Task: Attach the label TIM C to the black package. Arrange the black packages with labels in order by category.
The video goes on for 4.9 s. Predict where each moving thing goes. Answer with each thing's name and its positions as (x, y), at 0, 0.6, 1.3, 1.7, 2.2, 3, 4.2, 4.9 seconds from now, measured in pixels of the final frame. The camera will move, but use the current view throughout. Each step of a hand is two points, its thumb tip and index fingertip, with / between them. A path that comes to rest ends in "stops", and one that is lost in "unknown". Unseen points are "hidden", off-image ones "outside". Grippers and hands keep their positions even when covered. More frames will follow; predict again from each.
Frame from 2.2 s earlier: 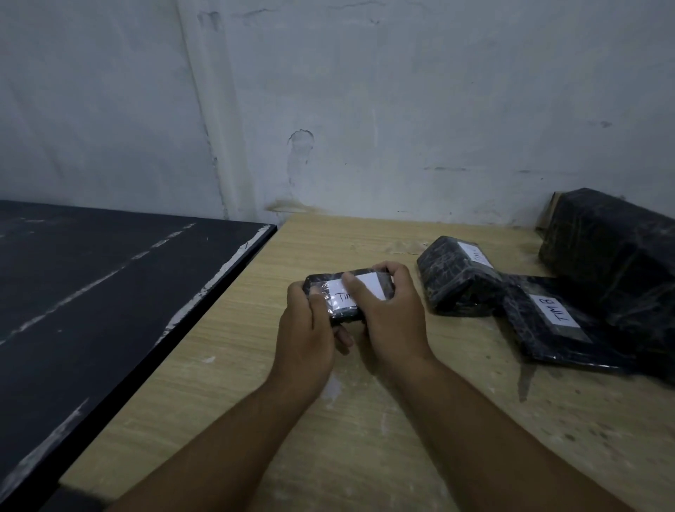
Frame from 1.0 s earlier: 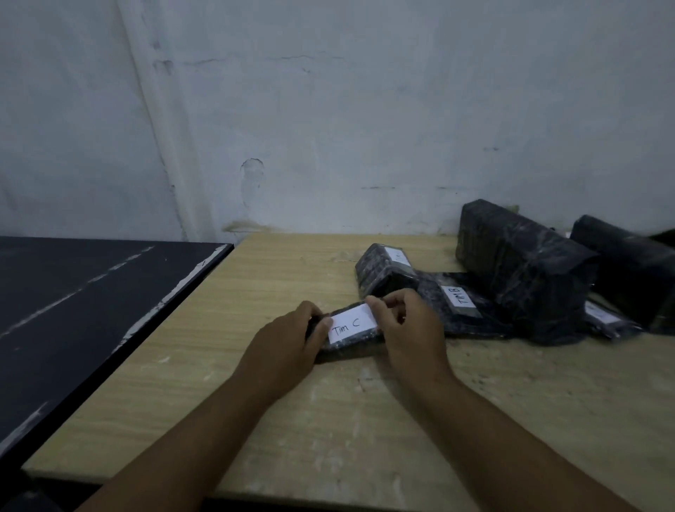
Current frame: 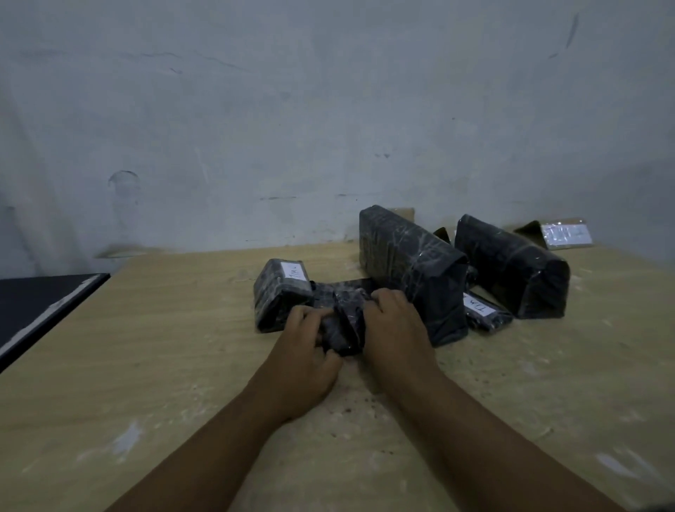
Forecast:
small flat black package labeled TIM C: (350, 317) (342, 300) (345, 291) (350, 298) stops
long black box package labeled TIM A: (512, 265) (512, 265) (512, 265) (512, 265) (512, 265) (529, 265) (647, 274) (618, 262)
left hand: (339, 342)/(338, 304) (310, 327)/(297, 297) (313, 333)/(313, 323) (328, 306)/(322, 311) (473, 202)/(491, 202) (538, 246)/(514, 245) (620, 237)/(580, 240) (647, 243)/(573, 234)
right hand: (373, 332)/(365, 316) (335, 309)/(352, 278) (333, 315)/(336, 299) (368, 265)/(359, 265) (549, 232)/(540, 235) (601, 269)/(573, 255) (671, 233)/(652, 230) (656, 234)/(645, 246)

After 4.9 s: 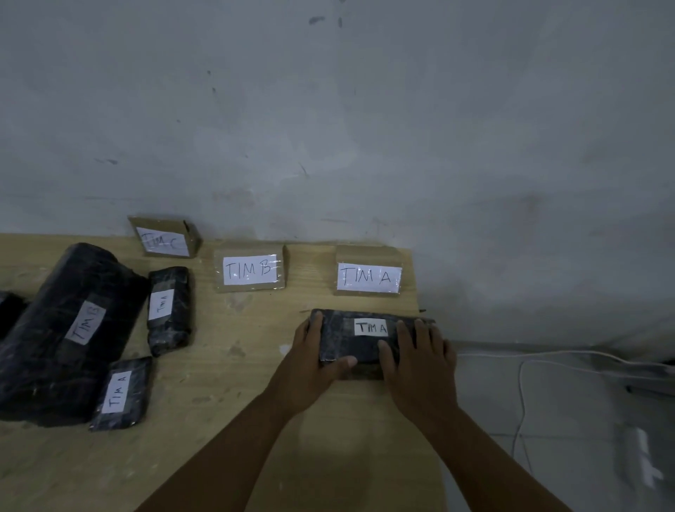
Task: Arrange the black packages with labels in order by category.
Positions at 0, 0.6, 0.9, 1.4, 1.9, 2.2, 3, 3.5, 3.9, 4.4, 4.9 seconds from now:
long black box package labeled TIM A: (371, 341) (368, 328) (370, 329) stops
narrow black package labeled TIM A: (169, 309) (169, 309) (169, 309) (169, 309) (169, 309) (170, 309) (247, 402) (344, 418) (357, 417) (363, 406) (360, 411)
small flat black package labeled TIM A: (122, 393) (122, 393) (122, 393) (122, 393) (129, 391) (122, 396) (202, 499) outside outside (374, 501) outside
left hand: (354, 358)/(316, 308) (353, 345)/(316, 299) (342, 350)/(316, 302) (175, 383)/(168, 359) (130, 439)/(127, 395) (119, 441)/(123, 392) outside/(209, 494) outside/(352, 511) outside outside/(369, 480) (342, 508)/(349, 474)
right hand: (385, 343)/(404, 334) (373, 331)/(396, 309) (371, 340)/(394, 310) (280, 374)/(282, 362) (187, 342)/(159, 313) (178, 333)/(143, 309) (224, 429)/(236, 388) (351, 446)/(355, 396) (382, 441)/(376, 396) (393, 430)/(384, 387) (370, 423)/(362, 393)

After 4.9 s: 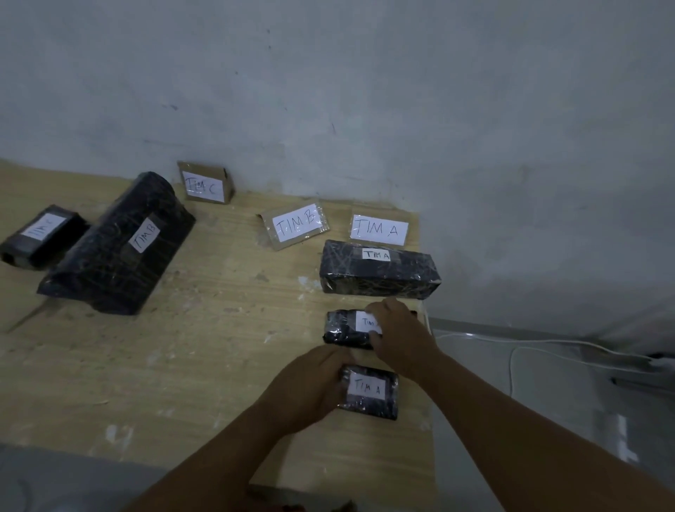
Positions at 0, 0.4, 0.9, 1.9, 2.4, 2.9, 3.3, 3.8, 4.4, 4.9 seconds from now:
large black package labeled TIM B: (124, 244) (124, 244) (124, 244) (124, 244) (124, 244) (140, 240) (166, 260) (215, 284) (243, 258) (256, 260)
narrow black package labeled TIM A: (364, 328) (391, 335) stops
cardboard sign TIM B: (295, 223) (295, 223) (301, 226) (280, 219) (273, 214) stops
left hand: (347, 381)/(353, 361) (263, 301)/(266, 292) (276, 232)/(267, 229) (238, 201)/(241, 201) (225, 215)/(232, 211) (147, 222)/(117, 185) (150, 260)/(150, 207) (216, 276)/(238, 238) (195, 246)/(184, 223) (206, 240)/(206, 230)
right hand: (373, 329)/(368, 308) (296, 292)/(291, 280) (296, 242)/(310, 219) (288, 217)/(304, 195) (269, 226)/(283, 199) (228, 267)/(242, 256) (206, 230)/(227, 214) (225, 253)/(240, 239) (258, 255)/(286, 261) (215, 264)/(256, 244)

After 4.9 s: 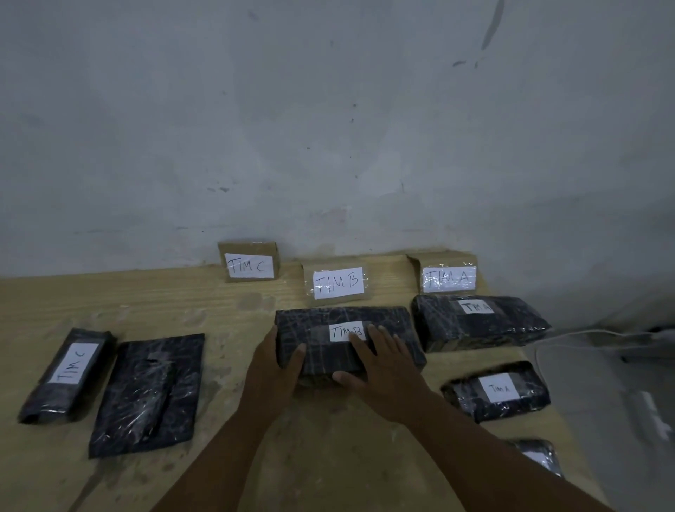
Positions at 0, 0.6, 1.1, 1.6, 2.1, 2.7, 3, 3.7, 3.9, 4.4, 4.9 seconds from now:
small flat black package labeled TIM C: (150, 399) (150, 399) (150, 399) hidden hidden (147, 382) (131, 379) stops
flat square black package labeled TIM B: (149, 395) (149, 395) (149, 395) (146, 390) (153, 389) (183, 408) (181, 423) (211, 462) (262, 483) (356, 455) (361, 461)
cardboard sign TIM C: (250, 261) (250, 261) (250, 261) (250, 261) (238, 263) (208, 266) stops
left hand: (303, 340)/(286, 323) (320, 375)/(284, 334) (303, 393)/(282, 356) (194, 367)/(141, 346) (187, 387)/(156, 344) (160, 400)/(138, 362) (139, 390)/(111, 367) (165, 408)/(168, 390) (209, 463)/(212, 429) outside/(301, 444) (296, 391)/(254, 366)
right hand: (338, 371)/(353, 328) (343, 379)/(352, 331) (349, 374)/(351, 346) (248, 299)/(260, 281) (237, 271)/(257, 254) (174, 370)/(202, 349) (184, 405)/(224, 363) (223, 472)/(242, 439) (282, 497)/(294, 469) (397, 461)/(404, 423) (398, 365)/(424, 342)

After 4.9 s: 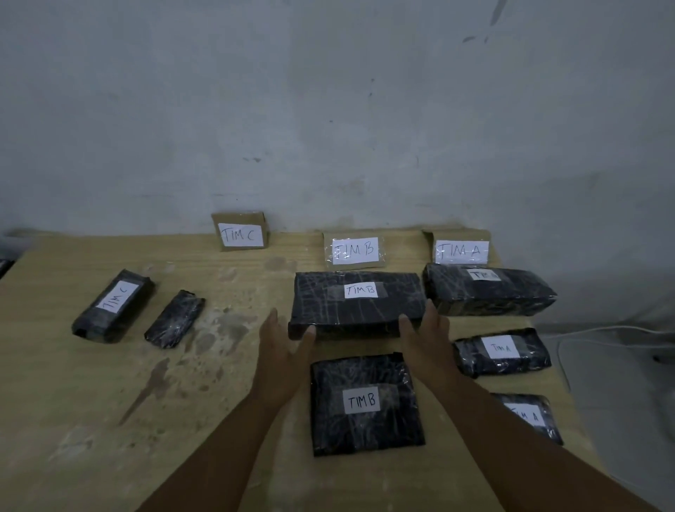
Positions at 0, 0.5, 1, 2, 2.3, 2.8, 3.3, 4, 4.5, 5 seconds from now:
flat square black package labeled TIM B: (365, 403) (365, 403) (365, 403) (365, 403) (365, 403) (365, 403) (365, 403) (362, 401) (351, 406) (345, 384)
large black package labeled TIM B: (360, 302) (352, 300) stops
cardboard sign TIM B: (354, 248) (354, 248) (354, 248) (341, 250) stops
left hand: (311, 328)/(277, 309) (310, 328)/(299, 300) (335, 301)/(305, 269) (331, 276)/(299, 255) (339, 259)/(318, 249) (320, 276)/(297, 276) (314, 288)/(286, 263) (349, 441)/(325, 364) (330, 451)/(309, 368) (219, 426)/(235, 386)
right hand: (403, 314)/(429, 298) (392, 315)/(417, 301) (365, 276)/(380, 266) (349, 257)/(366, 250) (351, 258)/(365, 250) (362, 270)/(391, 262) (376, 284)/(392, 273) (371, 407)/(400, 365) (364, 406)/(394, 368) (257, 378)/(275, 375)

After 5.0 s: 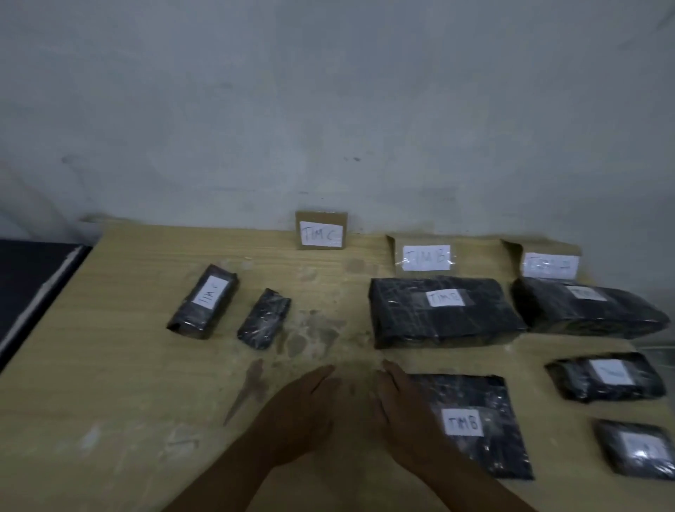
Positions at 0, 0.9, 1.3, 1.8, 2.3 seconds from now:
small flat black package labeled TIM C: (265, 319) (253, 323) (257, 317) (289, 329) (303, 343)
thick black package labeled TIM C: (204, 301) (216, 295) (223, 297) (238, 298) (297, 277)
left hand: (330, 436)/(337, 394) (216, 327)/(199, 293) (218, 330)/(203, 294) (225, 327)/(216, 286) (276, 301)/(277, 265)
right hand: (370, 390)/(375, 385) (278, 330)/(266, 312) (263, 325)/(268, 314) (286, 345)/(293, 311) (313, 357)/(319, 321)

